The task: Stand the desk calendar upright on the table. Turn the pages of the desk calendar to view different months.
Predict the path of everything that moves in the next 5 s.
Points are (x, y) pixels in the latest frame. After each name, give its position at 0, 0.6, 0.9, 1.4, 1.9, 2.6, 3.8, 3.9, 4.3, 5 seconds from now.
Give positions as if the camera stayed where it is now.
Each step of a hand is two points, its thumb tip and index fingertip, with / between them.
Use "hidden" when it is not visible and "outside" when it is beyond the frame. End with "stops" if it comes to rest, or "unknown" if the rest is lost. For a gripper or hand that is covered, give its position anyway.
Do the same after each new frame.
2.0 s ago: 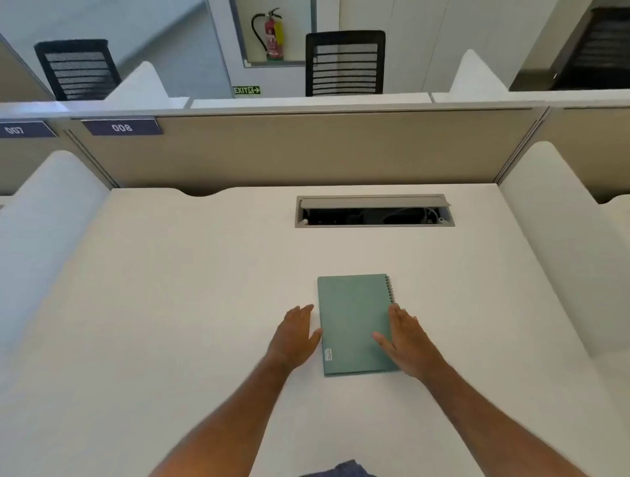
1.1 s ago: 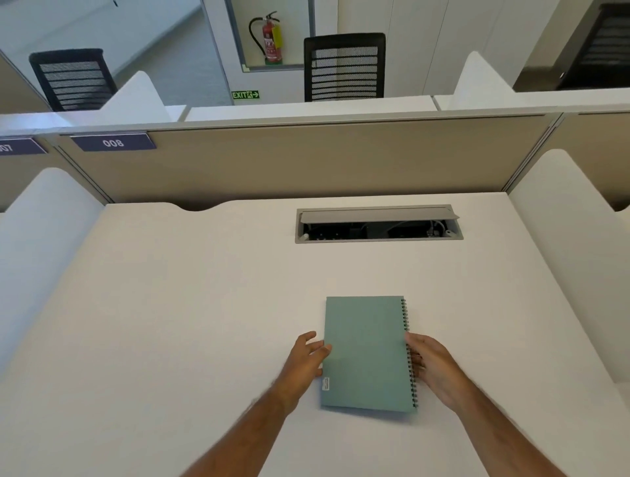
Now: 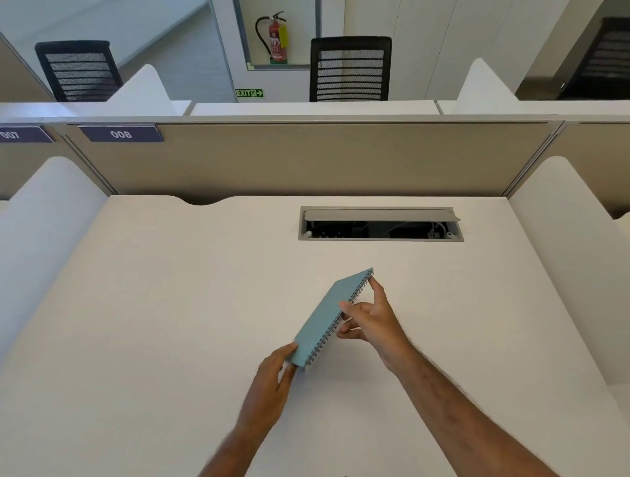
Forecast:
spiral-bound desk calendar: (329, 318) (306, 313) (302, 313) (294, 316) (290, 309) (281, 292) (264, 267) (265, 268) (267, 271) (262, 266)
left hand: (292, 366)/(294, 345) (263, 346)/(273, 333) (261, 343)/(253, 329) (253, 340)/(238, 337) (234, 323)/(249, 318) (247, 314)/(241, 303) (237, 299)/(220, 282) (234, 295)/(223, 288) (205, 270)/(225, 268) (204, 275)/(198, 272)
right hand: (340, 305)/(364, 276) (337, 284)/(351, 273) (333, 283)/(347, 275) (328, 288)/(343, 281) (326, 289)/(329, 277) (329, 283)/(325, 265) (311, 254)/(302, 240) (311, 247)/(298, 240) (320, 237)/(303, 245) (310, 243)/(303, 253)

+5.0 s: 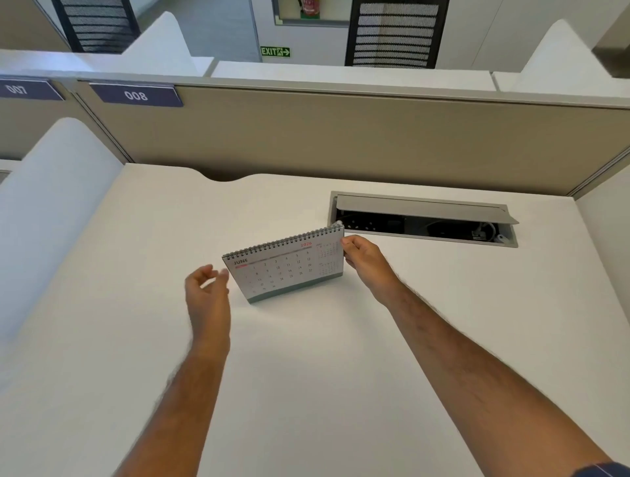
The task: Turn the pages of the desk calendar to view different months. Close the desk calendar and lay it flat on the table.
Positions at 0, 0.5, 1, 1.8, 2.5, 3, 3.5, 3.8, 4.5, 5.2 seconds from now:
spiral-bound desk calendar: (287, 263) (287, 264) (289, 259) (287, 263) (291, 276) (290, 265) (288, 263) (286, 269) (277, 267) (291, 256)
left hand: (224, 271)/(217, 266) (255, 300)/(246, 289) (185, 237)/(216, 230) (259, 298)/(247, 285) (250, 299)/(252, 291) (204, 244)/(227, 245) (213, 249)/(211, 247) (251, 271)/(245, 274) (268, 270)/(269, 251) (262, 246)/(269, 232)
right hand: (344, 241)/(335, 251) (346, 241)/(333, 249) (360, 230)/(335, 242) (351, 235)/(330, 241) (352, 235)/(330, 245) (347, 241)/(330, 242) (340, 246)/(333, 248) (331, 260)/(328, 253) (274, 363)/(270, 330) (332, 248)/(331, 228)

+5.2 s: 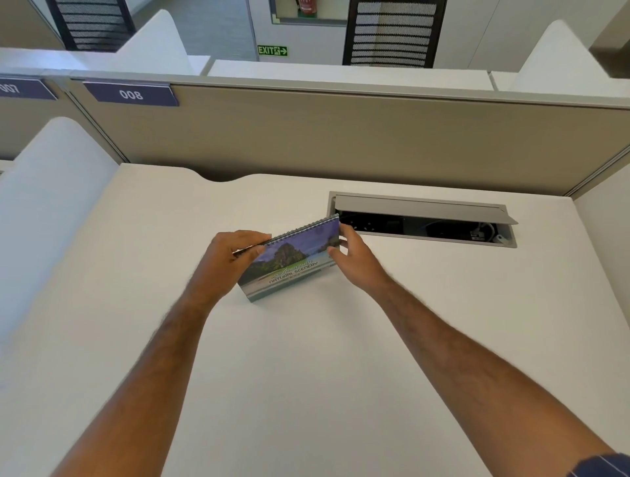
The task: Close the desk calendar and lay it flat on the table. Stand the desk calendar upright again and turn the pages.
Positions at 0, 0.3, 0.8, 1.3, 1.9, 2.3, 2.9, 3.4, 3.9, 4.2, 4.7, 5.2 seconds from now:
spiral-bound desk calendar: (290, 258) (284, 260) (281, 264) (280, 262) (280, 270) (286, 274) (279, 261) (278, 263) (280, 274) (281, 278) (280, 264) (277, 262)
left hand: (261, 248)/(268, 233) (248, 280)/(222, 270) (241, 300)/(229, 291) (244, 293)/(229, 285) (239, 294)/(241, 299) (206, 282)/(233, 274) (209, 279)/(206, 269) (247, 301)/(231, 291) (236, 301)/(234, 304) (229, 303)/(240, 302) (177, 259)/(224, 254) (221, 285)/(215, 282)
right hand: (332, 250)/(330, 229) (331, 261)/(331, 233) (326, 263)/(326, 237) (325, 253)/(323, 235) (334, 244)/(320, 238) (359, 232)/(329, 246) (348, 234)/(326, 238) (340, 237)/(321, 235) (343, 238)/(321, 239) (345, 237)/(325, 239) stops

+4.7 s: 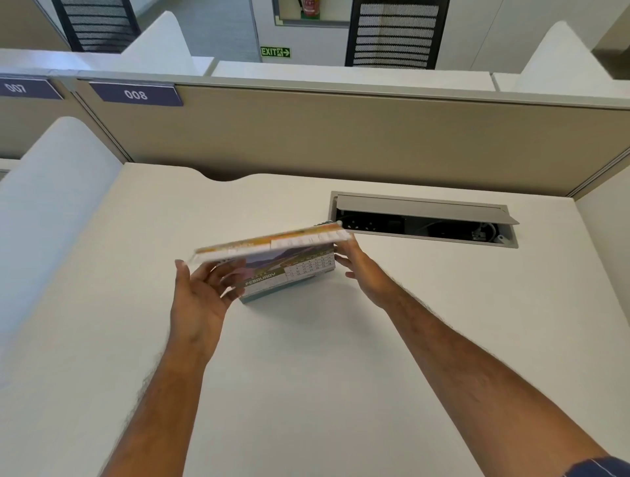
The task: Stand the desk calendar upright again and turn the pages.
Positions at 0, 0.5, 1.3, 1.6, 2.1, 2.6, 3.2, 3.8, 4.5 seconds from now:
spiral-bound desk calendar: (282, 262) (278, 260) (279, 271) (280, 273) (280, 262) (280, 259) (279, 262) (282, 277) (279, 259)
left hand: (180, 256)/(226, 252) (224, 282)/(217, 279) (236, 300)/(237, 300) (235, 298)/(237, 296) (178, 263)/(224, 254) (185, 266)/(221, 258) (234, 284)/(248, 282) (226, 287)/(245, 287) (199, 251)/(218, 244)

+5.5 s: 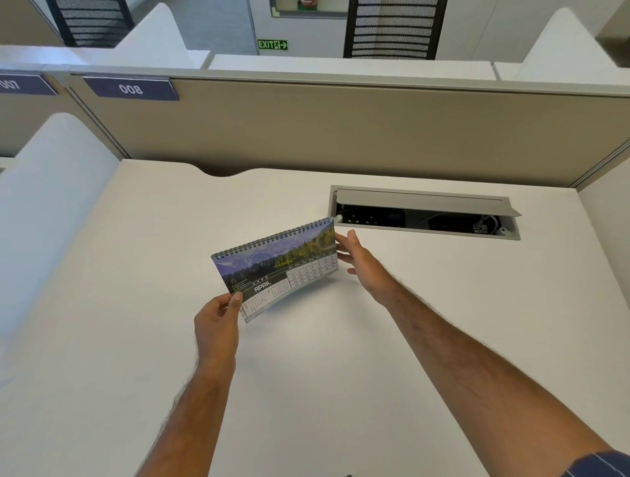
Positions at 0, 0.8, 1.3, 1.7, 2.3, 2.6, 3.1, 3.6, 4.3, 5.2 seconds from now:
spiral-bound desk calendar: (281, 267) (284, 276) (280, 255) (278, 257) (279, 266) (279, 267) (282, 274) (280, 254) stops
left hand: (235, 292)/(240, 296) (202, 281)/(238, 274) (184, 258)/(221, 249) (241, 287)/(229, 275) (239, 295)/(236, 296) (238, 296)/(235, 299) (214, 283)/(242, 277) (178, 250)/(215, 240) (229, 286)/(231, 279) (235, 268)/(241, 263)

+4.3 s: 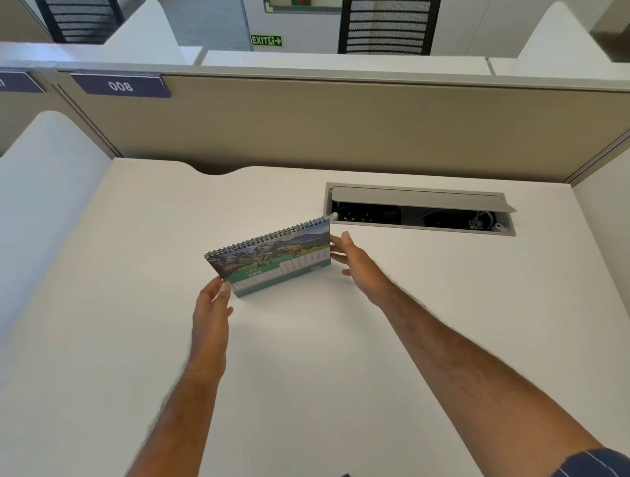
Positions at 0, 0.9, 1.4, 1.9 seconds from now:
spiral-bound desk calendar: (274, 257) (275, 252) (277, 226) (275, 217)
left hand: (224, 285)/(225, 279) (229, 267)/(235, 262) (234, 237)/(236, 232) (235, 225)/(236, 220)
right hand: (345, 234)/(324, 237) (338, 229)/(319, 231) (332, 204)/(315, 209) (328, 197)/(316, 202)

